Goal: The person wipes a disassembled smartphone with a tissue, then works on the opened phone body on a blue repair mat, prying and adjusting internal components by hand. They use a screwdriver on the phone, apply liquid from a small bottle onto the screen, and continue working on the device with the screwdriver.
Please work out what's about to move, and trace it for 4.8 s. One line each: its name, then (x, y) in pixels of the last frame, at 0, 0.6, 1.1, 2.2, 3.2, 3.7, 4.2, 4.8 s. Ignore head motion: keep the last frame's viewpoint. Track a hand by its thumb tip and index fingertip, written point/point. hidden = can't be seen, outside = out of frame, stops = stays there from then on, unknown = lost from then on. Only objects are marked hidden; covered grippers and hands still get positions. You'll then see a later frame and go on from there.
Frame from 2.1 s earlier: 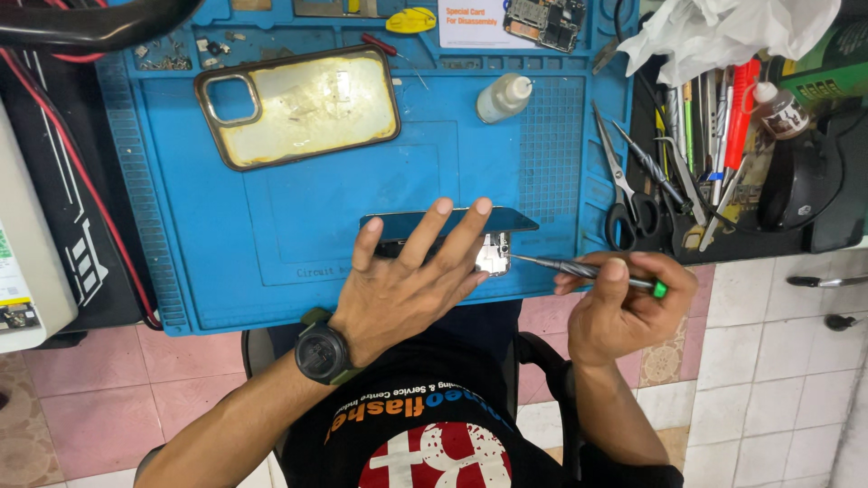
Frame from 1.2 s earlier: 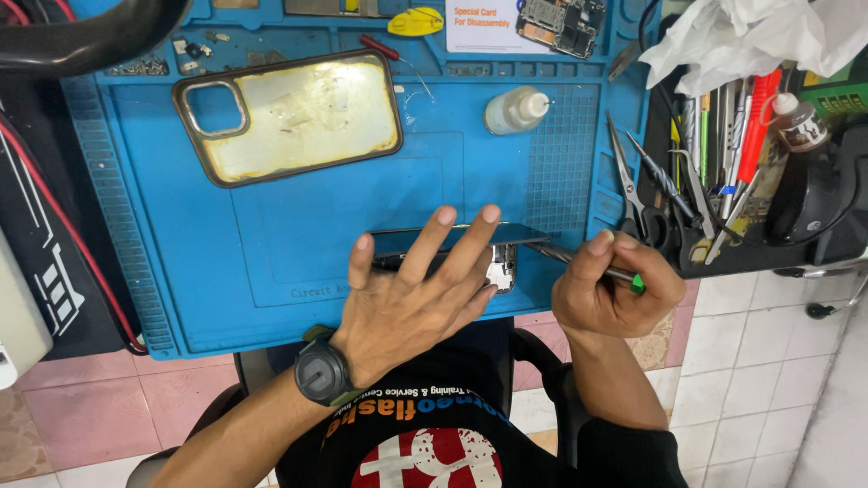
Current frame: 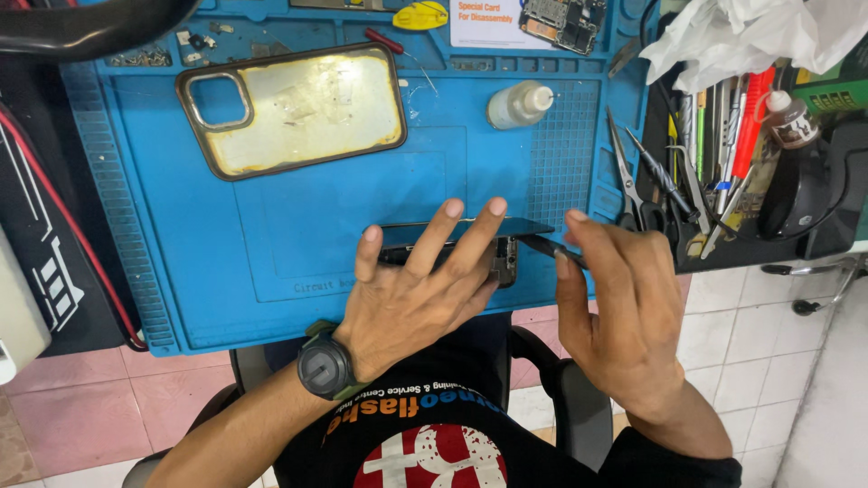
precision screwdriver with green cap: (559, 251) (547, 263) (550, 272) (559, 270) (513, 302) (656, 343) (511, 305) (498, 292)
opened black smartphone with hinged screen: (450, 252) (448, 255) (450, 256) (449, 258) (450, 259) (459, 276) (448, 256) (441, 238)
left hand: (489, 283)/(463, 254) (488, 283)/(462, 266) (489, 281)/(466, 259) (486, 284)/(463, 276) (484, 281)/(470, 259) (418, 262)/(424, 252) (391, 239)/(403, 202) (387, 220)/(394, 183)
right hand: (560, 253)/(579, 220) (535, 266)/(555, 215) (535, 269)/(562, 214) (542, 275)/(574, 219) (519, 295)/(498, 261) (615, 299)/(613, 268) (493, 288)/(500, 251) (492, 276)/(494, 243)

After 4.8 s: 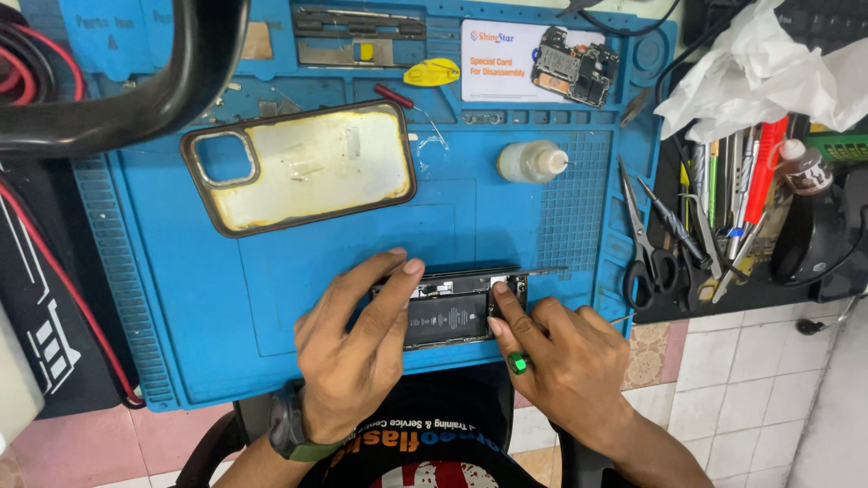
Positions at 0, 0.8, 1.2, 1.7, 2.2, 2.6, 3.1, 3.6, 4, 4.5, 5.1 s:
precision screwdriver with green cap: (515, 357) (483, 219) (512, 282) (502, 326) (512, 328) (518, 336) (513, 341) (548, 364) (605, 410) (582, 377) (574, 390)
opened black smartphone with hinged screen: (458, 306) (439, 337) (428, 352) (420, 368) (415, 365) (416, 365) (416, 365) (421, 371) (446, 383) (465, 394) (461, 394)
left hand: (404, 294)/(414, 263) (398, 356)/(400, 337) (393, 356)/(374, 338) (394, 362)/(383, 347) (395, 361)/(383, 352) (397, 363)/(383, 356) (398, 362)/(384, 356) (395, 367)/(381, 351) (384, 355)/(383, 334) (385, 362)/(387, 334) (382, 364)/(385, 332)
right hand: (509, 337)/(511, 304) (476, 233)/(513, 135) (509, 276)/(567, 172) (507, 311)/(557, 217) (511, 317)/(565, 242) (519, 321)/(577, 254) (513, 325)/(571, 259) (561, 352)/(646, 299) (597, 386)/(681, 400) (560, 356)/(624, 342) (548, 382)/(585, 345)

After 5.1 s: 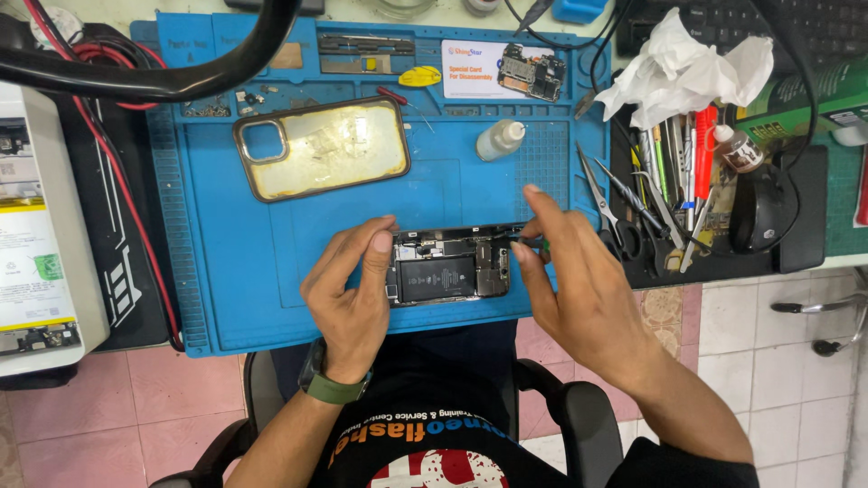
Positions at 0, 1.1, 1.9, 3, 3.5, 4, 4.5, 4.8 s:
right hand: (516, 249)/(534, 194) (506, 248)/(514, 187) (529, 253)/(535, 199) (512, 252)/(511, 199) (515, 252)/(519, 193) stops

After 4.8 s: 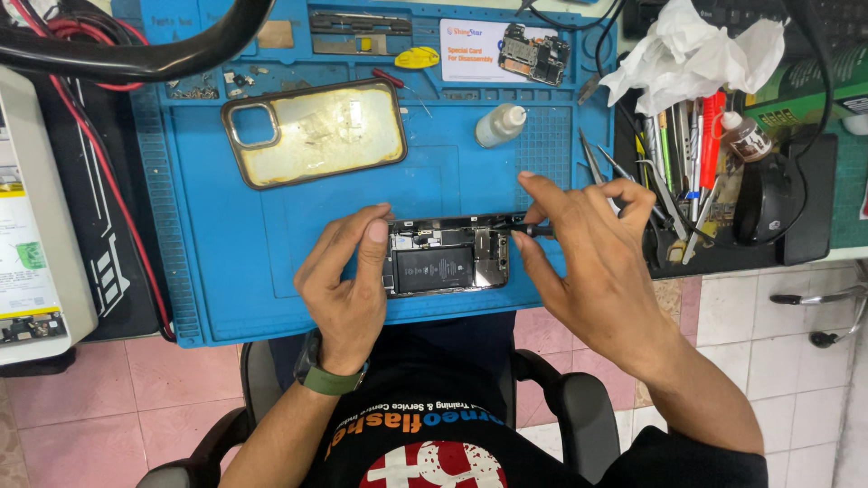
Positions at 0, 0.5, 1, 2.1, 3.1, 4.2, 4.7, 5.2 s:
precision screwdriver with green cap: (538, 229) (767, 272) (540, 204) (341, 121) (340, 139) (339, 146) (340, 157) (340, 164)
left hand: (380, 223)/(383, 206) (404, 289)/(393, 248) (389, 324)/(391, 282) (279, 165)/(270, 152) (278, 152)/(281, 140) (288, 154)/(281, 134) (269, 167)/(274, 164) (294, 167)/(284, 139)
right hand: (520, 235)/(524, 177) (779, 274)/(784, 261) (513, 183)/(574, 124) (315, 140)/(337, 146) (329, 165)/(343, 158) (334, 172)/(348, 170) (332, 177)/(351, 179) (325, 188)/(341, 177)

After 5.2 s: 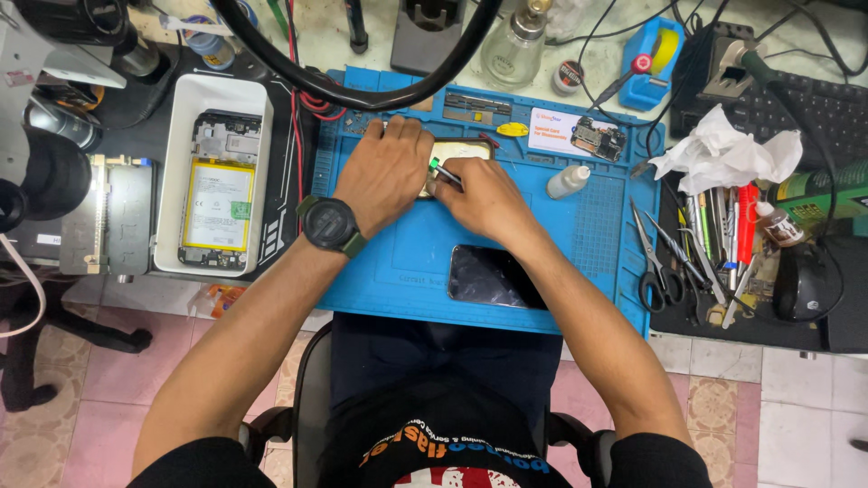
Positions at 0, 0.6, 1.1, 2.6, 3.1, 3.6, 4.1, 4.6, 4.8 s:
precision screwdriver with green cap: (446, 174) (627, 217) (680, 292) (572, 240) (574, 263) (583, 270) stops
left hand: (418, 167)/(419, 146) (481, 211)/(484, 206) (489, 222)/(507, 225) (495, 256)/(492, 235) (507, 273)/(498, 250) (507, 268)/(504, 265) (505, 267)/(502, 262) (507, 268)/(503, 260) (505, 283)/(501, 249)
right hand: (434, 187)/(443, 185) (599, 217)/(592, 214) (655, 275)/(643, 275) (578, 231)/(622, 201) (590, 255)/(640, 224) (596, 261)/(643, 234) (595, 261)/(643, 237) (595, 260)/(643, 236) (601, 261)/(653, 236)

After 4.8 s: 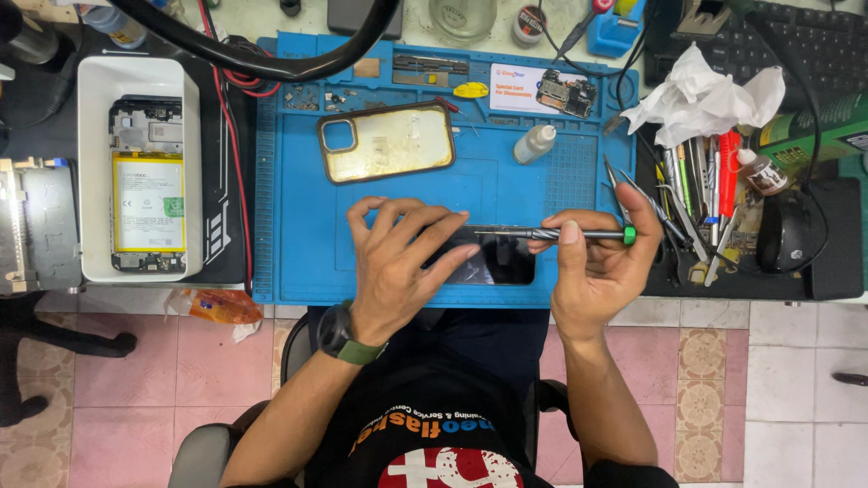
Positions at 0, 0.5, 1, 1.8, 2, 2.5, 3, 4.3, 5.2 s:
precision screwdriver with green cap: (556, 233) (621, 247) (606, 261) (586, 248) (586, 248) (578, 236) (540, 214) (514, 148) (510, 190)
opened black smartphone with hinged screen: (480, 258) (477, 256) (479, 249) (476, 235) (476, 235) (476, 234) (469, 234) (474, 235) (459, 240)
left hand: (472, 255)/(463, 220) (442, 292)/(468, 230) (452, 216)/(449, 208) (458, 213)/(445, 184) (458, 212)/(445, 183) (456, 211)/(444, 180) (452, 210)/(442, 180) (442, 271)/(438, 234) (435, 224)/(424, 213)
right hand: (569, 224)/(621, 192) (650, 227)/(685, 207) (630, 244)/(665, 233) (594, 232)/(634, 219) (594, 232)/(634, 218) (571, 222)/(622, 190) (535, 225)/(538, 178) (516, 151)/(545, 101) (514, 186)/(545, 129)

